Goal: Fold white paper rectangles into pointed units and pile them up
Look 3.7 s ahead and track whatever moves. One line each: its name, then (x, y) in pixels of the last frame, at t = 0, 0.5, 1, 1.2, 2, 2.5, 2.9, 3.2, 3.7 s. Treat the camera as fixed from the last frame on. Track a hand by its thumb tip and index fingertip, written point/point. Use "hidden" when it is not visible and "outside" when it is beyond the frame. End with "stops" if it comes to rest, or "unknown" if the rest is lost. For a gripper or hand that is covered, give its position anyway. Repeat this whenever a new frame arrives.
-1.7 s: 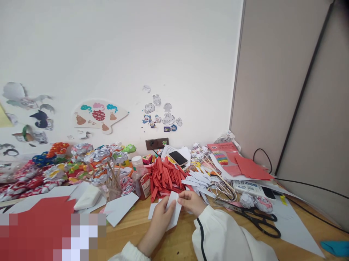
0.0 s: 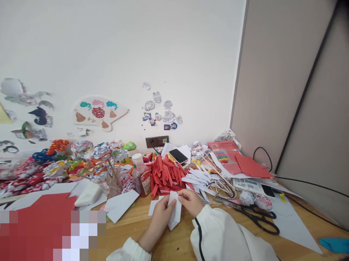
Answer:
folded white paper piece: (174, 210) (177, 213) (179, 215) (179, 217) (180, 213) (178, 214) (180, 216) (178, 218) (178, 221)
left hand: (177, 199)/(178, 203) (174, 196)/(180, 198) (174, 198)/(179, 203) (175, 200)/(178, 204) (176, 200)/(178, 206) (176, 200)/(175, 205) (176, 200)/(176, 205) (177, 202)/(175, 208) (178, 203)/(175, 210)
right hand: (178, 198)/(176, 198) (178, 198)/(174, 197) (178, 199)/(174, 197) (177, 200)/(174, 197) (179, 198)/(180, 202) (176, 199)/(179, 204) (176, 199)/(181, 204) (176, 201)/(178, 204) (177, 200)/(177, 204)

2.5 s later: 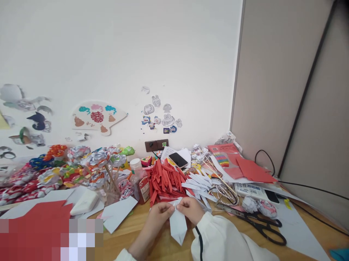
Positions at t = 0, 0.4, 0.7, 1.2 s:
folded white paper piece: (178, 223) (180, 226) (178, 228) (178, 232)

